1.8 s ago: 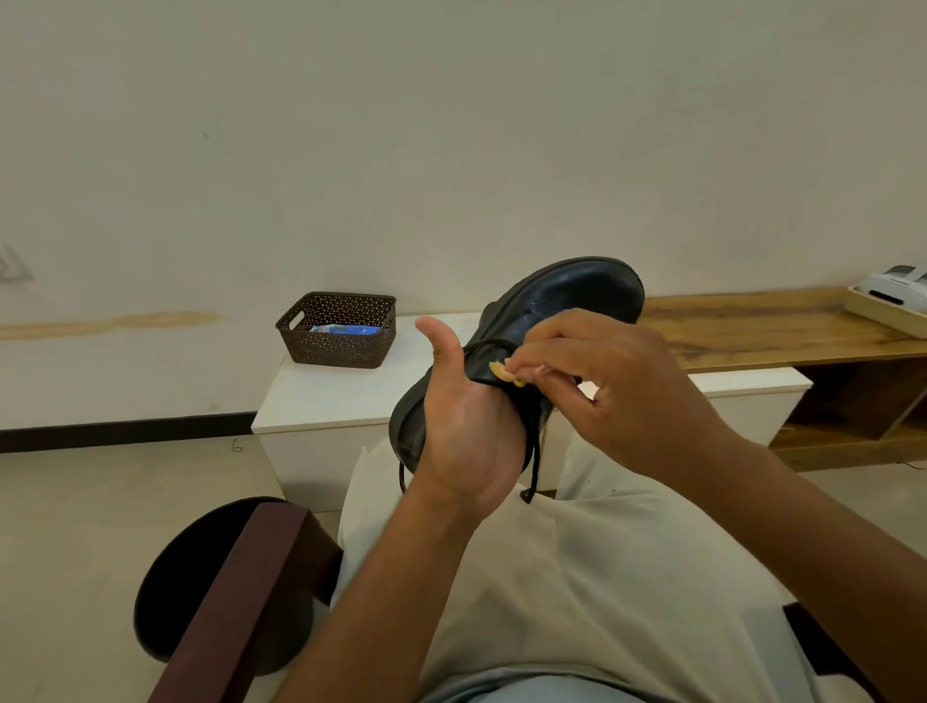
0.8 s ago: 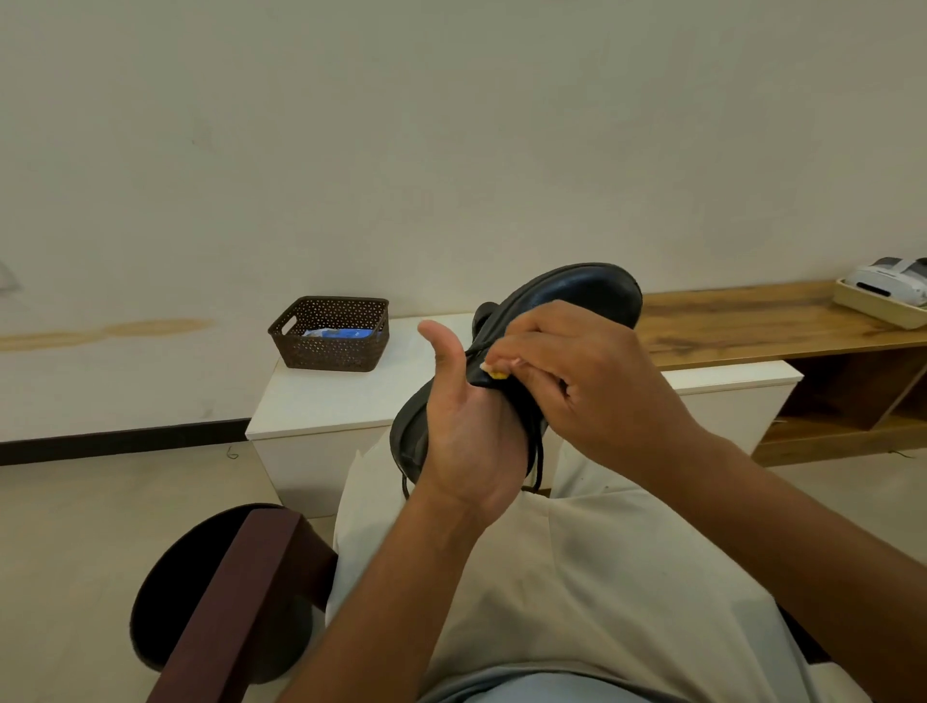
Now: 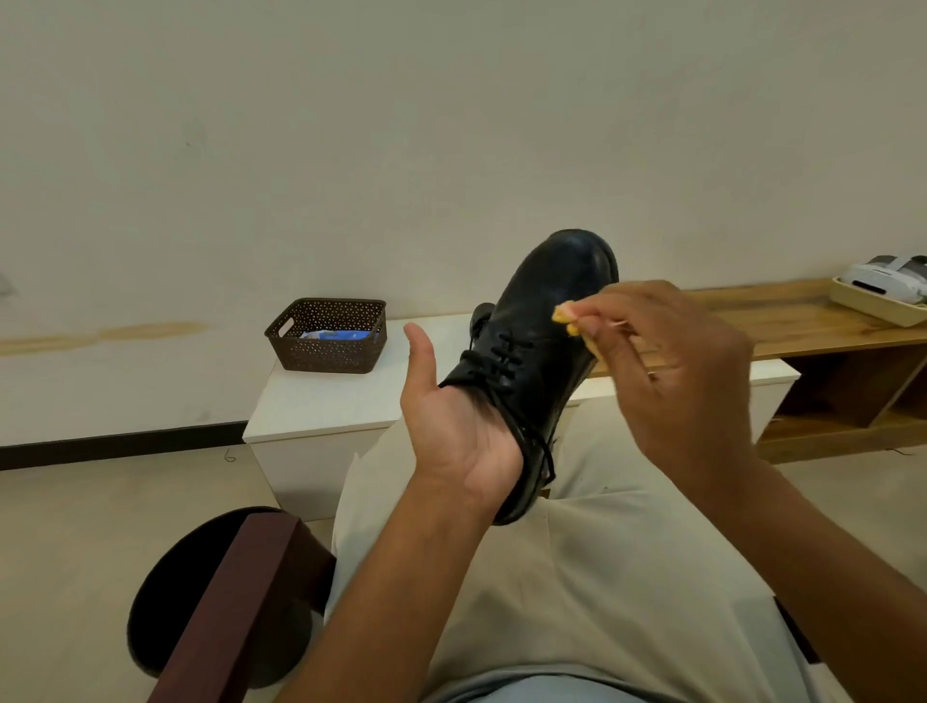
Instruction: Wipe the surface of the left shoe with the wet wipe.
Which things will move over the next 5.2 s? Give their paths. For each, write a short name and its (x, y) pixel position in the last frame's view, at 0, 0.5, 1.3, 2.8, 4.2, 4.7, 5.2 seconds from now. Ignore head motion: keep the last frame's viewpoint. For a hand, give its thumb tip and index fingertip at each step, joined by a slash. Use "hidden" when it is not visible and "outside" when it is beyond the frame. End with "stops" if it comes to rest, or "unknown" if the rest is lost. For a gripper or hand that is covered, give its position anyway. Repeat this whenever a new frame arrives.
black leather lace-up shoe: (527, 348) (502, 352) (498, 357) (488, 348) (499, 355) (498, 341) (490, 348)
yellow-stained wet wipe: (571, 322) (523, 405) (526, 386) (517, 344) (506, 412) (462, 408) (474, 405)
left hand: (438, 318)/(530, 322) (422, 331)/(502, 331) (427, 338)/(504, 335) (420, 334)/(487, 327) (410, 332)/(480, 326) (418, 332)/(495, 330) (407, 334)/(482, 326)
right hand: (595, 317)/(588, 301) (549, 410)/(542, 392) (542, 396)/(545, 382) (529, 348)/(531, 336) (520, 424)/(516, 409) (478, 397)/(466, 399) (490, 395)/(478, 395)

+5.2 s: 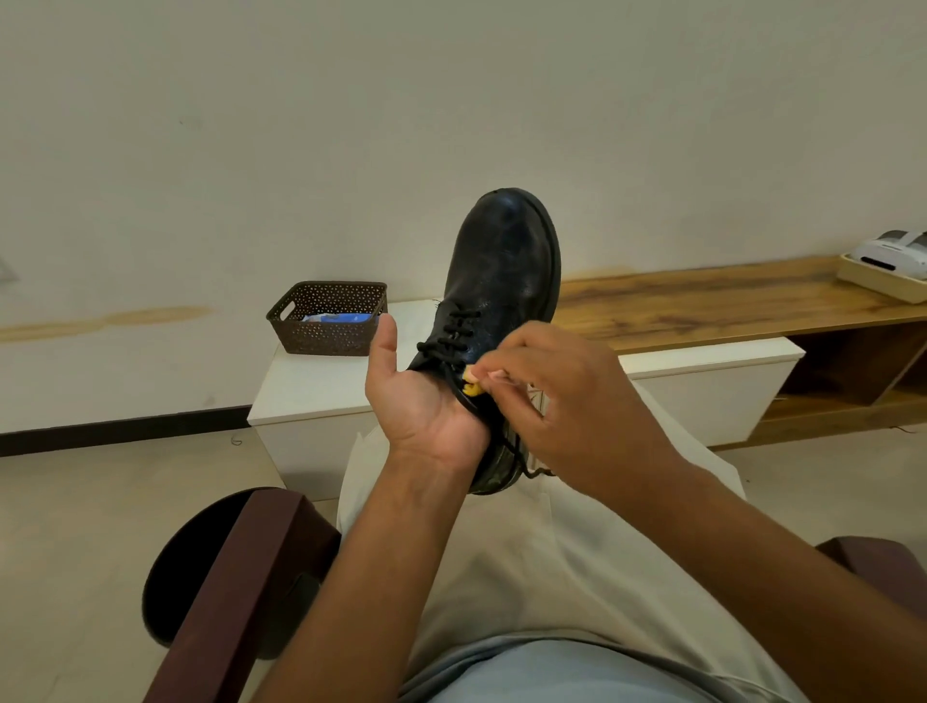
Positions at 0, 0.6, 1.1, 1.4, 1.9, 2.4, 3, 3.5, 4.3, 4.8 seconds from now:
black leather lace-up shoe: (491, 325) (489, 316) (481, 319) (487, 326) (490, 322) (496, 327) (481, 303) (435, 262) (471, 271) (450, 274)
yellow-stained wet wipe: (475, 381) (507, 386) (508, 423) (515, 332) (523, 341) (546, 394) (582, 306) (539, 384) (564, 364) (565, 343)
left hand: (407, 311)/(483, 303) (407, 306)/(473, 290) (397, 304)/(458, 291) (412, 304)/(483, 299) (409, 308)/(481, 298) (417, 316)/(482, 306) (406, 296)/(469, 289) (372, 266)/(400, 259) (471, 211)/(488, 204) (377, 234)/(458, 225)
right hand: (491, 371)/(479, 372) (523, 394)/(526, 376) (523, 429)/(524, 413) (528, 333)/(531, 318) (537, 336)/(542, 333) (556, 403)/(560, 395) (588, 297)/(584, 295) (547, 385)/(538, 379) (576, 346)/(572, 338) (580, 319)/(568, 325)

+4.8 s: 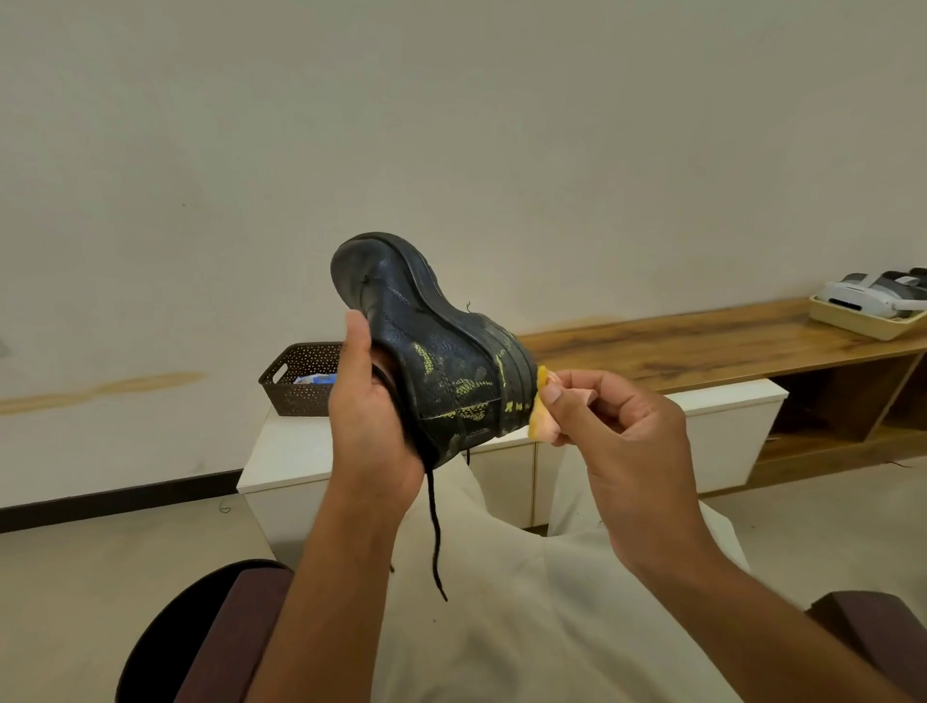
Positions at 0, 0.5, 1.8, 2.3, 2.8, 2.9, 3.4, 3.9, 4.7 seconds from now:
black leather lace-up shoe: (432, 348) (422, 348) (452, 371) (452, 364) (453, 365) (456, 370) (455, 367) (468, 384) (467, 396)
yellow-stained wet wipe: (543, 409) (514, 404) (545, 425) (528, 389) (510, 372) (521, 388) (509, 377) (559, 444) (475, 464)
left hand: (362, 317)/(438, 302) (392, 343)/(421, 325) (427, 360)/(455, 354) (414, 357)/(442, 349) (425, 360)/(449, 354) (421, 359)/(452, 353) (431, 364)/(454, 357) (432, 356)/(466, 354) (380, 369)/(504, 350)
right hand: (555, 386)/(544, 391) (525, 402)/(519, 384) (553, 421)/(554, 413) (532, 377)/(533, 386) (513, 360)/(512, 362) (526, 377)/(525, 377) (517, 363)/(516, 364) (570, 448)/(565, 425) (491, 470)/(485, 454)

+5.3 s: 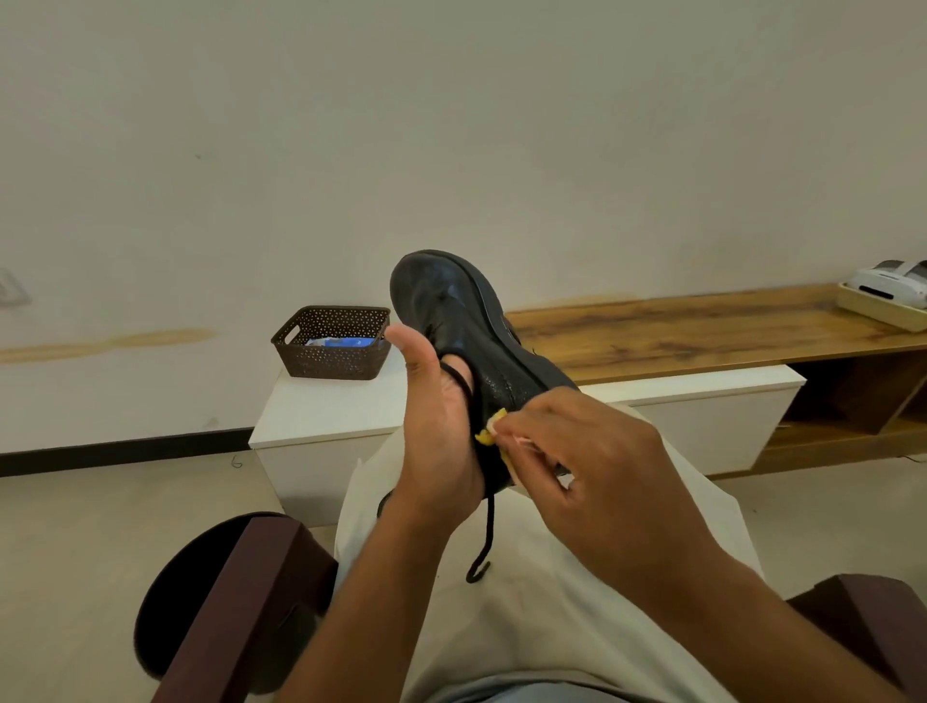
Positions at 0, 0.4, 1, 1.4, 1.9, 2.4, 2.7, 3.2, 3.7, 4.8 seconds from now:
black leather lace-up shoe: (484, 359) (467, 342) (492, 363) (479, 363) (469, 367) (484, 366) (500, 353) (481, 340) (476, 345) (460, 332)
yellow-stained wet wipe: (492, 428) (484, 372) (555, 386) (528, 393) (515, 397) (592, 361) (603, 346) (562, 335) (527, 315) (541, 318)
left hand: (393, 327)/(523, 314) (405, 326)/(528, 330) (415, 324)/(528, 308) (391, 324)/(521, 307) (383, 319)/(494, 308) (436, 355)/(478, 319) (501, 385)/(504, 317) (503, 359)/(482, 302) (507, 360)/(503, 306) (480, 344)/(468, 299)
right hand: (508, 436)/(498, 423) (498, 362)/(497, 367) (564, 381)/(564, 378) (541, 398)/(540, 394) (524, 400)/(523, 393) (608, 360)/(604, 340) (617, 344)/(614, 325) (588, 341)/(580, 314) (565, 318)/(550, 299) (575, 319)/(560, 301)

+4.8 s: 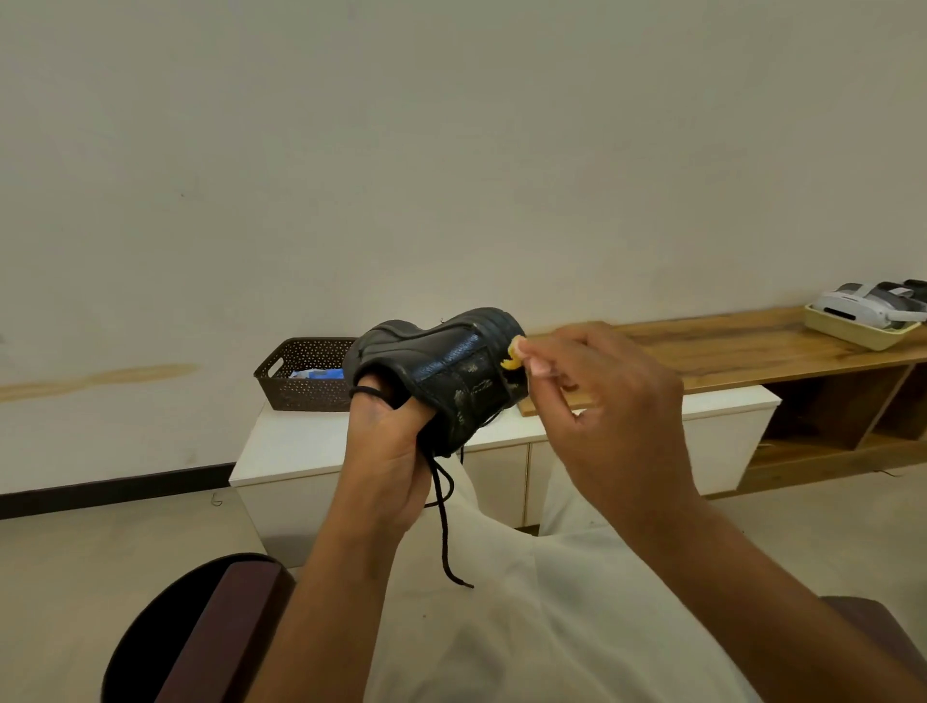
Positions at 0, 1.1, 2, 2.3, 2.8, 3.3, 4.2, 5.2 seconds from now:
black leather lace-up shoe: (439, 370) (439, 378) (420, 362) (411, 356) (409, 354) (414, 356) (418, 365) (430, 377)
yellow-stained wet wipe: (517, 355) (482, 341) (516, 371) (505, 349) (502, 351) (499, 354) (508, 367) (574, 345)
left hand: (458, 381)/(446, 337) (452, 378)/(447, 345) (469, 390)/(430, 347) (482, 389)/(447, 341) (482, 392)/(459, 343) (488, 397)/(466, 351) (487, 399)/(468, 355) (465, 388)/(428, 360)
right hand: (549, 355)/(534, 339) (517, 344)/(503, 334) (542, 369)/(529, 361) (524, 340)/(508, 346) (514, 343)/(506, 351) (508, 343)/(499, 350) (515, 359)/(510, 369) (576, 330)/(576, 320)

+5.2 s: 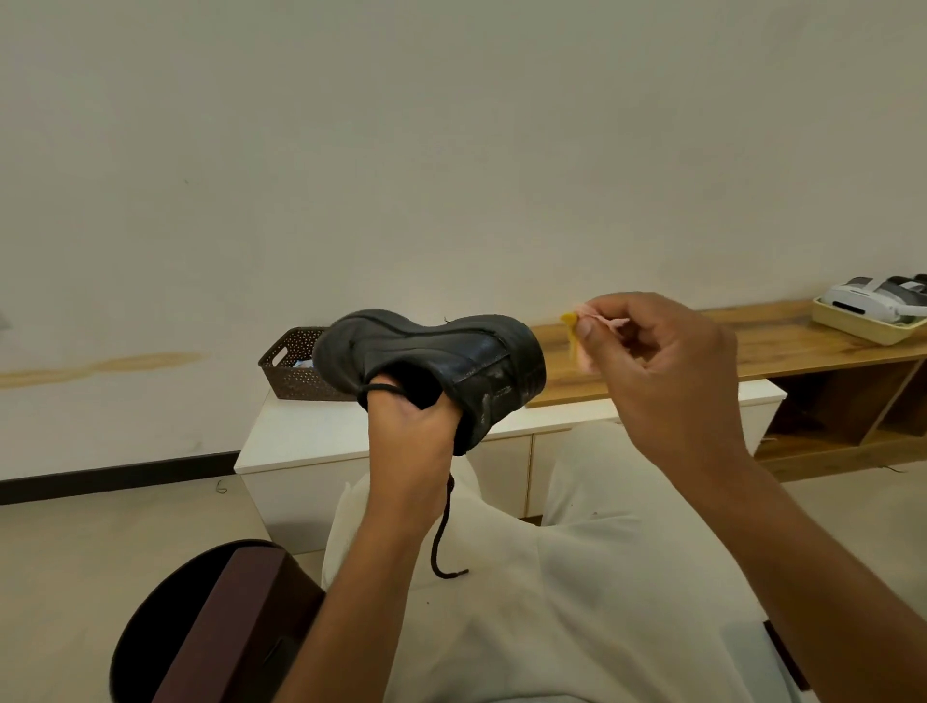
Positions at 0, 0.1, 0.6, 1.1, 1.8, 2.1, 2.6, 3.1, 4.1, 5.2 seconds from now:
black leather lace-up shoe: (435, 365) (441, 369) (433, 374) (447, 381) (463, 365) (462, 366) (423, 370) (421, 376) (469, 383) (466, 387)
yellow-stained wet wipe: (579, 333) (582, 333) (499, 359) (499, 351) (453, 395) (454, 397) (456, 392) (479, 386) (568, 317) (516, 361)
left hand: (469, 376)/(433, 348) (466, 376)/(435, 348) (460, 367)/(442, 348) (463, 367)/(466, 348) (470, 381)/(470, 368) (462, 377)/(471, 360) (494, 390)/(476, 381) (498, 390)/(490, 364) (469, 386)/(456, 351) (459, 373)/(470, 347)
right hand: (582, 318)/(582, 308) (585, 319)/(585, 308) (516, 360)/(508, 337) (517, 354)/(510, 338) (470, 390)/(466, 369) (468, 396)/(462, 376) (474, 389)/(464, 374) (502, 374)/(485, 374) (577, 313)/(579, 301) (536, 355)/(530, 336)

